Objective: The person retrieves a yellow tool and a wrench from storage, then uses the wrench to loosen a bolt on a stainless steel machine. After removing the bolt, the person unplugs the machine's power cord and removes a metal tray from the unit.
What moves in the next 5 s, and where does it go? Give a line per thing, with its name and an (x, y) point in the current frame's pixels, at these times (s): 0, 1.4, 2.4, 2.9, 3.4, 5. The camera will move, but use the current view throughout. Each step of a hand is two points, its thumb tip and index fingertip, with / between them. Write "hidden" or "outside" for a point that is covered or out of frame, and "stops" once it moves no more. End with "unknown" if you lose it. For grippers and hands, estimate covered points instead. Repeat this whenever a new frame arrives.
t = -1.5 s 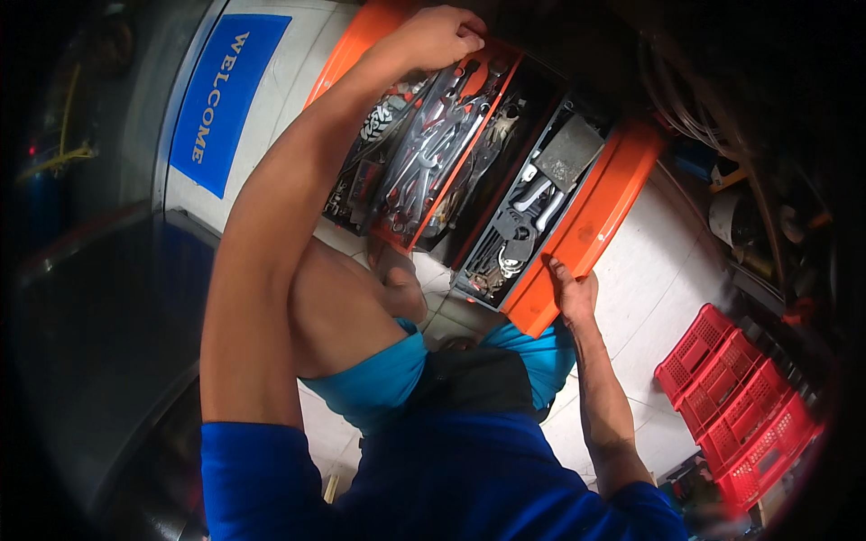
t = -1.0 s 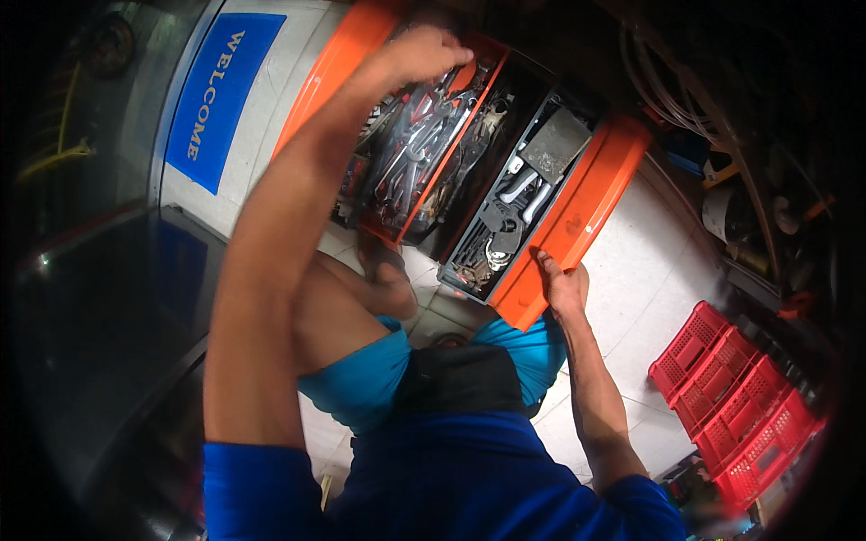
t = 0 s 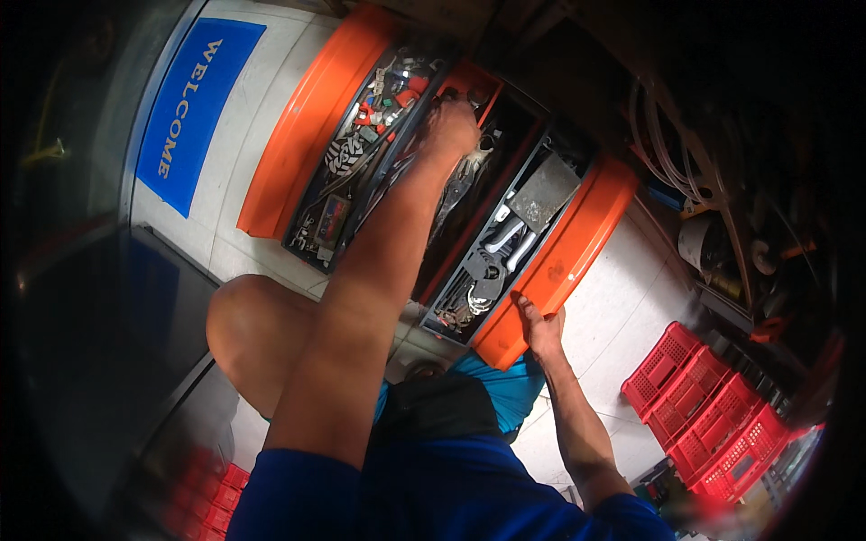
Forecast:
left hand: (467, 123)/(458, 101) (467, 195)/(446, 166) (433, 257)/(381, 233) (436, 244)/(381, 217) (447, 219)/(402, 181) (422, 178)/(417, 170)
right hand: (524, 300)/(529, 287) (526, 297)/(527, 287) (532, 287)/(536, 271) (531, 287)/(531, 275) (530, 289)/(530, 276) (527, 290)/(525, 279)

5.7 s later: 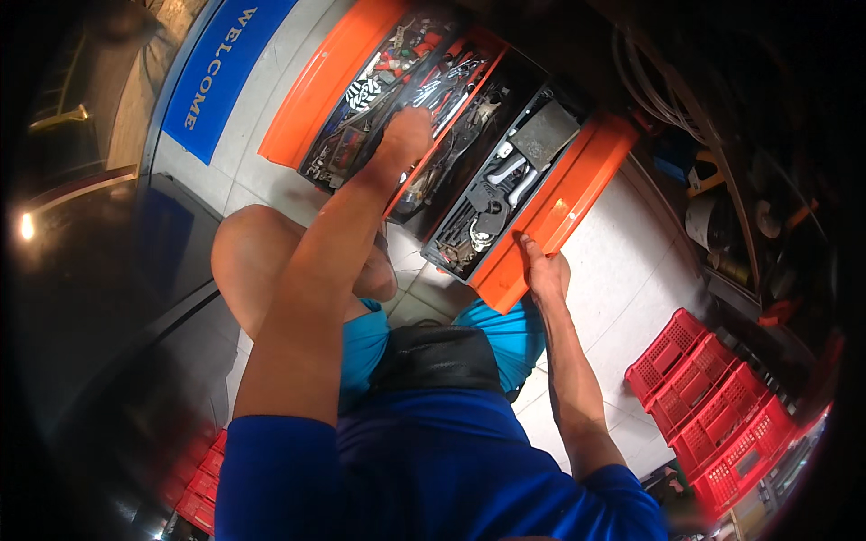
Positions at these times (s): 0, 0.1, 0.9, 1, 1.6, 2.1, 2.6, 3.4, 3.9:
orange metal toolbox: (453, 135) (454, 133) (456, 132) (455, 133) (454, 132) (454, 134) (458, 133) (482, 158) (480, 156)
large steel wrench: hidden hidden (333, 19) (313, 26) (325, 50) (317, 65) hidden hidden (428, 104)
left hand: (426, 130)/(423, 127) (425, 130)/(422, 127) (343, 25)/(335, 33) (319, 32)/(309, 39) (341, 65)/(327, 56) (344, 62)/(324, 46) (358, 75)/(351, 77) (430, 125)/(430, 115) (442, 127)/(433, 118)
right hand: (527, 236)/(525, 231) (527, 235)/(524, 230) (534, 226)/(535, 217) (535, 227)/(536, 218) (537, 229)/(540, 219) (536, 228)/(539, 220) (538, 226)/(542, 215) (539, 221)/(547, 199) (492, 205)/(531, 190)

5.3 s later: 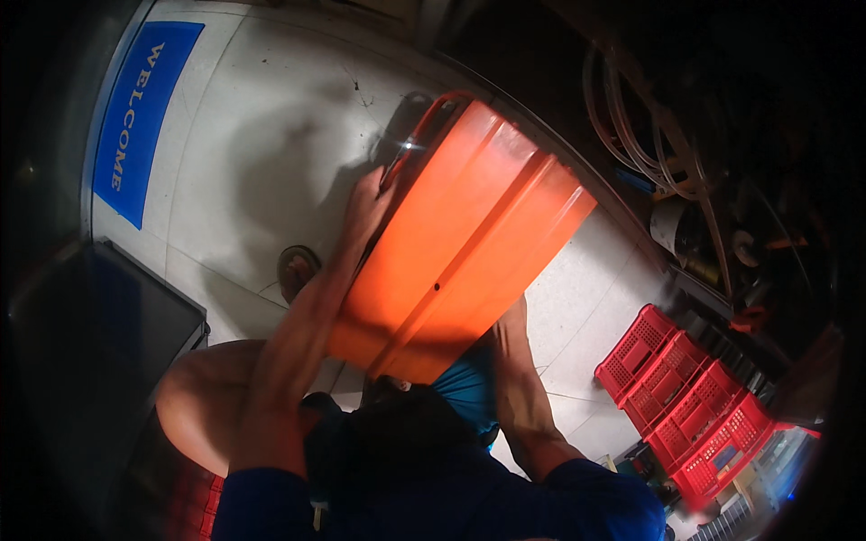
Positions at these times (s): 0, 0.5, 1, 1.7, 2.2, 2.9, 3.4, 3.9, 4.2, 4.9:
orange metal toolbox: (453, 243) (491, 162) (495, 160) (500, 171) (500, 159) (522, 106) (522, 106) (522, 106) (522, 106) hidden
large steel wrench: (392, 165) (386, 112) (335, 199) (374, 207) (370, 152) (382, 217) (488, 285) (491, 383) (562, 540) (574, 518)
left hand: (398, 173)/(392, 176) (452, 71)/(428, 75) (355, 186)/(361, 210) (385, 191)/(387, 219) (387, 136)/(401, 156) (410, 120)/(416, 151) (517, 319)/(504, 292) (290, 371)/(298, 324) (120, 451)/(164, 410) (223, 407)/(225, 397)
right hand: (508, 250)/(494, 247) (542, 151)/(527, 151) (520, 211)/(506, 208) (536, 222)/(521, 219) (563, 177)/(547, 177) (584, 191)/(570, 195) (437, 340)/(438, 313) (495, 423)/(494, 408) outside (585, 537)/(547, 517)

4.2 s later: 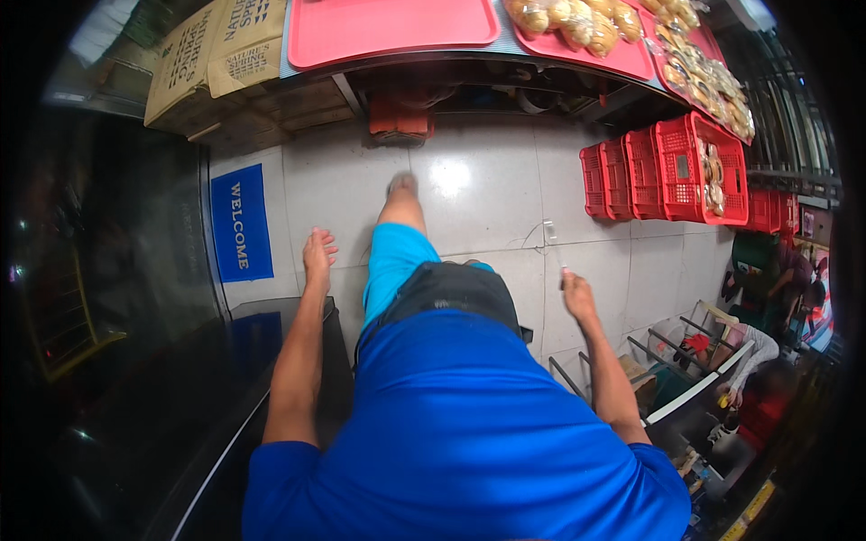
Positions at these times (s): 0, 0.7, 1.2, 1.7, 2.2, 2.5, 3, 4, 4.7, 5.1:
large steel wrench: (560, 262) (484, 200) (549, 321) (535, 411) (499, 516) (495, 524) (548, 491) (777, 308) (765, 325) (769, 346)
bunch of metal hand tools: hidden hidden (525, 530) (525, 530) (525, 530) (525, 530) (562, 493) (791, 329) (780, 287) (769, 274)
left hand: (319, 227)/(332, 230) (352, 250)/(352, 260) (415, 161)/(408, 168) (532, 244)/(523, 232) (607, 332)/(609, 322) (601, 306)/(599, 290) (611, 307)/(605, 294) (769, 320)/(777, 323) (768, 285)/(763, 280) (757, 268)/(757, 265)
right hand: (564, 268)/(563, 283) (490, 199)/(487, 216) (543, 318)/(524, 323) (540, 407)/(526, 410) (502, 509)/(498, 516) (500, 514)/(490, 522) (549, 486)/(541, 490) (777, 309)/(777, 306) (768, 326)/(765, 319) (770, 347)/(768, 342)

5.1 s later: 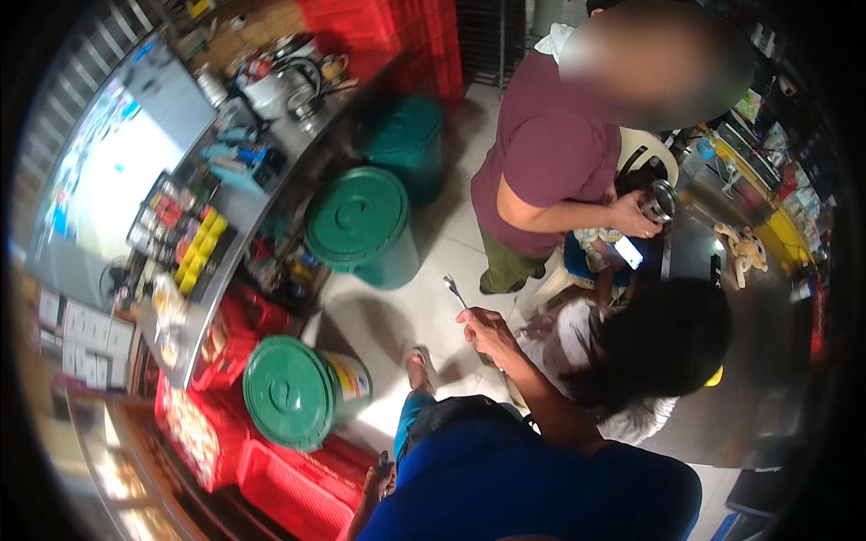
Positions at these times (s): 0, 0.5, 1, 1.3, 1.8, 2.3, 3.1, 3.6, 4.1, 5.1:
large steel wrench: (470, 315) (463, 188) (496, 161) (504, 138) (529, 67) (564, 36) (572, 9) (575, 7) (589, 25) (588, 38)
bunch of metal hand tools: (383, 471) (375, 216) (458, 154) (468, 112) (511, 31) (553, 18) outside outside (585, 15) (586, 28)
left hand: (393, 460)/(395, 467) (387, 232)/(386, 240) (453, 181)/(444, 184) (457, 137)/(448, 142) (521, 54)/(516, 61) (561, 33)/(560, 37) (567, 3)/(574, 12) outside outside outside
right hand: (466, 310)/(460, 324) (465, 192)/(460, 199) (492, 161)/(486, 168) (501, 137)/(501, 146) (526, 65)/(528, 73) (554, 32)/(558, 39) (570, 8)/(571, 13) (575, 4)/(574, 7) (587, 21)/(587, 24) (587, 37)/(589, 39)

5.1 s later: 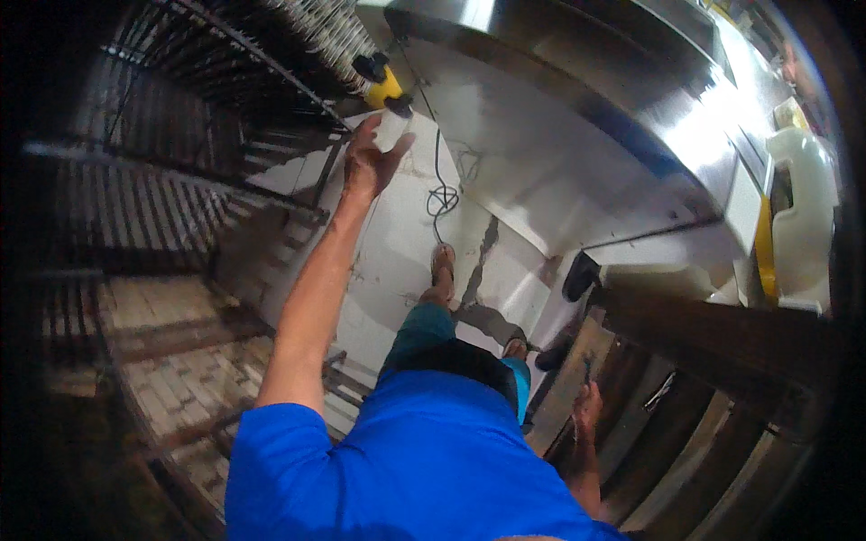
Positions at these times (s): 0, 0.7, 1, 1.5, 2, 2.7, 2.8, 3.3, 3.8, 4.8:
large steel wrench: (586, 385) (460, 128) (463, 129) (462, 122) (457, 118) (449, 107) (449, 106) (451, 110) (446, 104) (474, 152)
left hand: (409, 142)/(380, 121) (434, 119)/(425, 111) (434, 111)/(430, 114) (438, 116)/(433, 112) (434, 119)/(427, 126) (434, 119)/(431, 124) (438, 123)/(436, 128) (436, 128)/(431, 121) (430, 141)/(427, 128) (428, 138)/(421, 126)
right hand: (584, 387)/(587, 386) (469, 145)/(472, 145) (475, 146)/(477, 147) (476, 141)/(477, 136) (466, 141)/(475, 134) (450, 138)/(459, 131) (450, 135)/(460, 129) (454, 124)/(464, 122) (453, 119)/(459, 112) (471, 155)/(481, 161)

